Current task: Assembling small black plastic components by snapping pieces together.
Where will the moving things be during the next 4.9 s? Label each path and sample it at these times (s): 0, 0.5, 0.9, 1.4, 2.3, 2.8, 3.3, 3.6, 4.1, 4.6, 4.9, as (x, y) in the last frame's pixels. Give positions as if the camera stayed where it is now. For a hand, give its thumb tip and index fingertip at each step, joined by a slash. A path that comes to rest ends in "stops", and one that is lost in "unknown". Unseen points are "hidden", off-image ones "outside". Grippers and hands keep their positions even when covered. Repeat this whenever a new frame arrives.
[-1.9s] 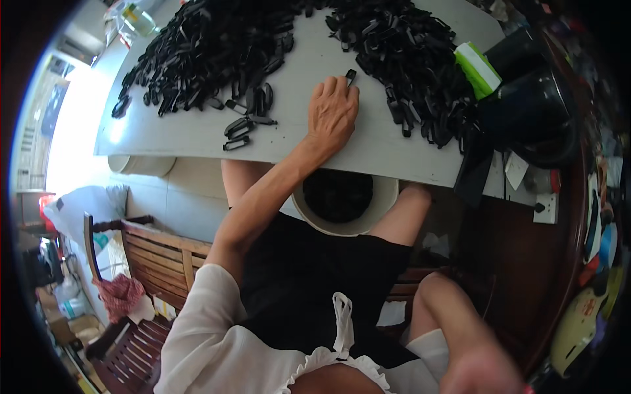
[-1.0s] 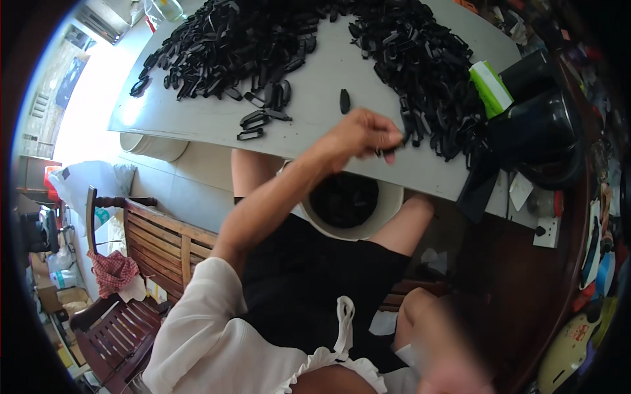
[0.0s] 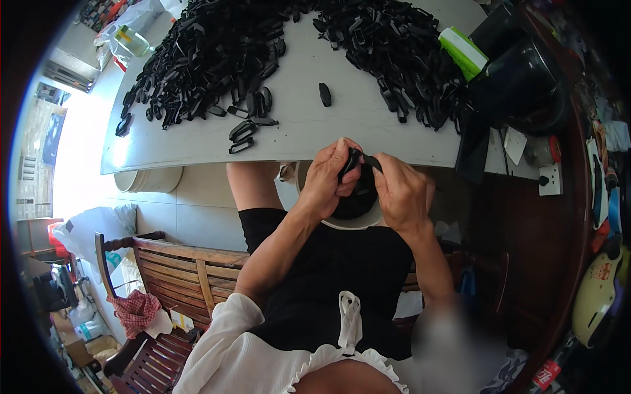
black plastic clip piece: (324, 95) (324, 95) (324, 95) (324, 95) (332, 108) (342, 124) (361, 151) (363, 155) hidden hidden hidden
black plastic clip piece: (349, 164) (353, 169) (362, 169) hidden hidden hidden hidden hidden hidden hidden hidden
black plastic clip frame: hidden hidden hidden hidden (385, 97) (349, 126) (364, 148) (363, 153) hidden hidden hidden
black plastic clip piece: hidden hidden hidden hidden hidden hidden hidden hidden (293, 93) (321, 94) (321, 94)
black plastic clip frame: hidden hidden hidden hidden hidden hidden hidden hidden (298, 97) (396, 128) (396, 128)
black plastic clip piece: hidden hidden hidden hidden hidden hidden hidden hidden (282, 93) (300, 92) (345, 202)
left hand: (341, 136)/(360, 155) (348, 143)/(361, 160) (352, 148)/(368, 160) (350, 153)/(354, 129) (327, 94)/(340, 108) (337, 112)/(345, 128) (351, 134)/(367, 138) (334, 131)/(342, 127) (288, 99)/(282, 84) (315, 97)/(312, 87) (346, 204)/(351, 191)
right hand: (375, 169)/(379, 161) (373, 178)/(376, 178) (365, 185)/(357, 168) (359, 186)/(367, 186) (378, 102)/(374, 101) (362, 133)/(363, 133) (367, 155)/(354, 140) (357, 164)/(360, 164) (350, 191)/(367, 189) (368, 143)/(372, 135) (330, 119)/(324, 89)

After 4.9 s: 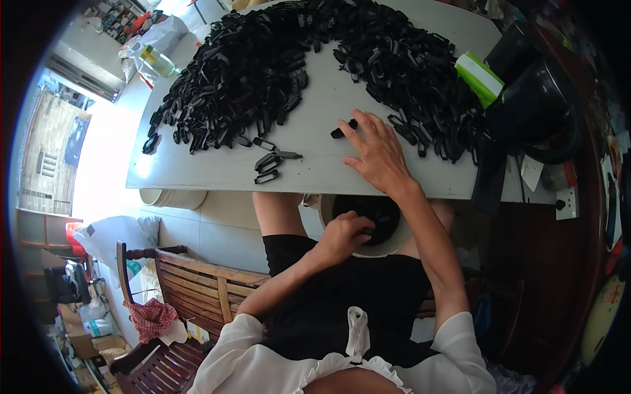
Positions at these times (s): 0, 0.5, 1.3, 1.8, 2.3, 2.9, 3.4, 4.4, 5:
black plastic clip piece: (343, 129) (354, 138) (384, 141) (391, 137) (410, 133) (402, 194) (404, 187) (387, 176) (365, 170)
black plastic clip piece: hidden hidden (374, 145) (374, 145) (374, 145) (374, 145) hidden (377, 180) (355, 165)
black plastic clip piece: hidden hidden (355, 136) (355, 136) (348, 116) (350, 125) stops
left hand: (367, 235)/(372, 222) (308, 97)/(306, 77) (338, 128)/(342, 116) (348, 124)/(347, 120) (353, 123)/(347, 113) (386, 203)/(385, 192) (380, 143)/(374, 140) (371, 165)/(384, 174) (355, 163)/(363, 161)
right hand: (353, 153)/(347, 124) (357, 146)/(363, 140) (384, 148)/(393, 145) (389, 143)/(399, 138) (411, 129)/(411, 123) (389, 193)/(397, 186) (399, 186)/(398, 183) (395, 181)/(396, 168) (382, 215)/(395, 188)

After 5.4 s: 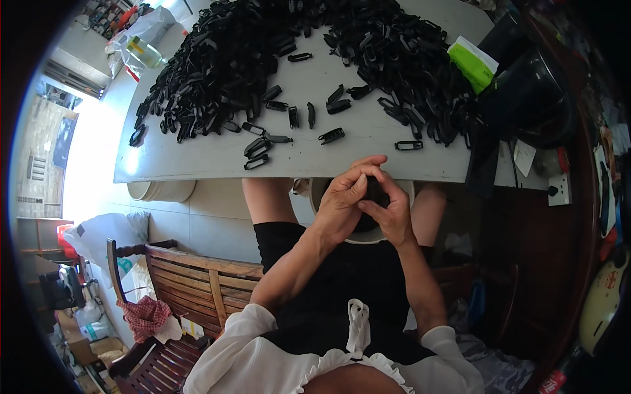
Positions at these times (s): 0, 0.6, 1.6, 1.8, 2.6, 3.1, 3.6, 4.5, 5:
black plastic clip frame: (408, 145) (408, 145) (408, 145) (408, 145) (408, 145) (408, 145) (408, 145) (404, 151) (378, 162)
black plastic clip piece: (331, 136) (331, 136) (370, 176) (365, 179) (371, 179) (369, 183) hidden hidden hidden
black plastic clip piece: (338, 106) (338, 106) (338, 106) (338, 106) (338, 106) (338, 106) (338, 106) (356, 154) (364, 165)
left hand: (364, 179)/(380, 181) (337, 146)/(331, 129) (357, 161)/(374, 179) (358, 162)/(373, 180) (367, 165)/(377, 182) (365, 170)/(368, 188) (359, 151)/(365, 144) (352, 146)/(363, 149) (358, 149)/(369, 168)
right hand: (358, 204)/(363, 182) (371, 204)/(384, 197) (375, 173)/(384, 162) (382, 168)/(381, 164) (385, 177)/(391, 181) (375, 192)/(378, 191) (378, 201)/(377, 208) (409, 153)/(409, 147) (376, 163)/(383, 161)

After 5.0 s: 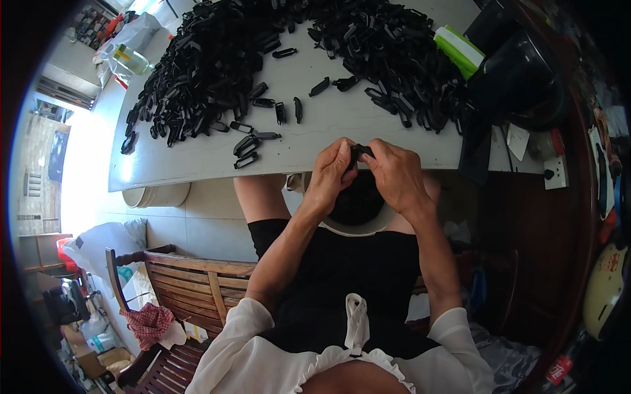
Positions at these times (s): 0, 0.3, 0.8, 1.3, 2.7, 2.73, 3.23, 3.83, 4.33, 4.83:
black plastic clip frame: (366, 152) (364, 157) (370, 169) hidden hidden hidden hidden hidden hidden hidden
black plastic clip piece: (353, 157) (356, 159) (368, 170) hidden hidden hidden hidden hidden hidden hidden
black plastic clip piece: (319, 87) (319, 87) (319, 87) (319, 87) (319, 87) (319, 87) (319, 87) (319, 87) (317, 96) (346, 109)
black plastic clip piece: (298, 109) (298, 109) (298, 109) (298, 109) (329, 140) (327, 140) (338, 158) (350, 199) hidden hidden
black plastic clip frame: (280, 112) (280, 112) (280, 112) hidden (320, 143) (319, 144) (333, 158) (351, 199) hidden hidden
black plastic clip frame: (258, 91) (258, 91) (258, 91) (258, 91) (258, 91) (258, 91) (258, 91) hidden hidden (301, 93)
left hand: (346, 140)/(359, 159) (351, 147)/(354, 165) (360, 156)/(375, 157) (285, 110)/(278, 103) (311, 133)/(324, 138) (310, 133)/(322, 139) (326, 148)/(335, 154) (273, 105)/(268, 93) (307, 107)/(301, 91) (305, 92)/(302, 91)
right hand: (366, 154)/(373, 151) (370, 165)/(377, 167) (368, 180)/(361, 170) (334, 140)/(330, 139) (336, 144)/(343, 145) (336, 146)/(342, 147) (338, 169)/(344, 163) (353, 199)/(371, 198) (331, 96)/(328, 90) (348, 102)/(349, 103)

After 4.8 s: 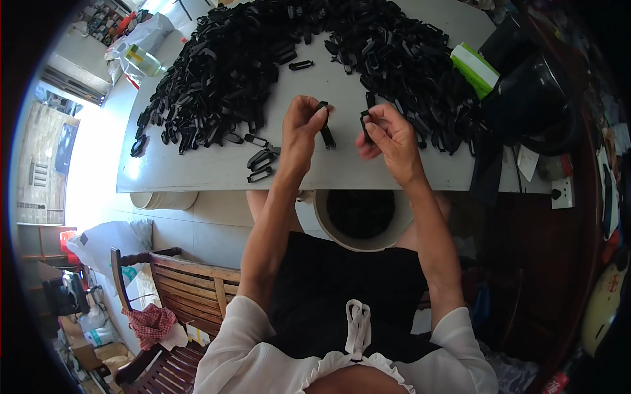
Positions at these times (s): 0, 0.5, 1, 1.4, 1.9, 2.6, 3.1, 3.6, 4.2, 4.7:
black plastic clip piece: (367, 128) (356, 149) (349, 158) (356, 155) (364, 180) hidden hidden hidden hidden hidden
black plastic clip frame: (327, 138) (327, 138) (327, 138) (327, 138) (327, 138) (332, 129) (325, 135) (344, 149) (342, 155) (346, 160)
black plastic clip frame: (321, 108) (341, 148) (339, 154) (345, 154) (360, 178) hidden hidden hidden hidden hidden
black plastic clip piece: (371, 100) (371, 100) (371, 100) (371, 100) (371, 100) (371, 100) (365, 105) (350, 135) (355, 153) (347, 162)
left hand: (326, 108)/(322, 107) (335, 136)/(350, 144) (338, 140)/(347, 151) (343, 143)/(351, 156) (355, 161)/(370, 166) (343, 136)/(326, 131) (335, 132)/(331, 131) (337, 136)/(354, 141) (343, 145)/(359, 154) (343, 154)/(353, 160)
right hand: (369, 122)/(369, 122) (357, 153)/(361, 138) (356, 164)/(361, 159) (362, 160)/(368, 160) (370, 190)/(359, 169) (379, 137)/(390, 147) (376, 111)/(380, 112) (357, 135)/(361, 133) (363, 150)/(368, 155) (356, 158)/(368, 163)

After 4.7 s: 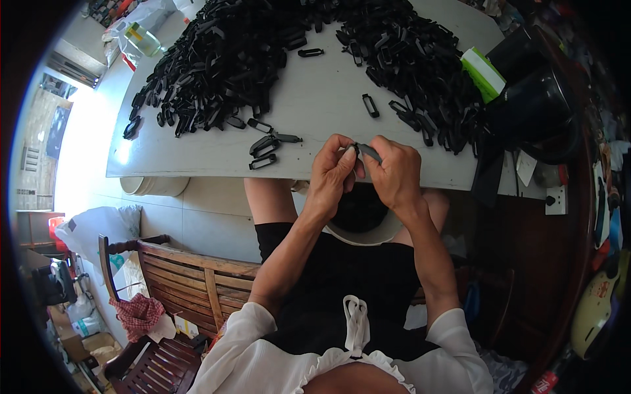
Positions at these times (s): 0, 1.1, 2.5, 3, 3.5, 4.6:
black plastic clip frame: (353, 152) (377, 182) hidden hidden hidden hidden
black plastic clip piece: (369, 153) (379, 182) hidden hidden hidden hidden
bunch of black plastic pieces: hidden hidden (347, 80) (339, 104) (329, 104) (329, 104)
black plastic clip piece: hidden hidden (373, 122) (382, 141) (362, 143) (338, 141)
black plastic clip piece: hidden hidden hidden (355, 154) (355, 154) (314, 146)
left hand: (350, 145)/(359, 152) (362, 171)/(380, 170) (354, 82)/(350, 80) (341, 96)/(340, 89) (316, 133)/(317, 117) (319, 151)/(317, 138)
right hand: (363, 150)/(375, 156) (374, 192)/(373, 184) (389, 136)/(382, 130) (397, 146)/(397, 138) (368, 147)/(365, 136) (348, 143)/(354, 142)

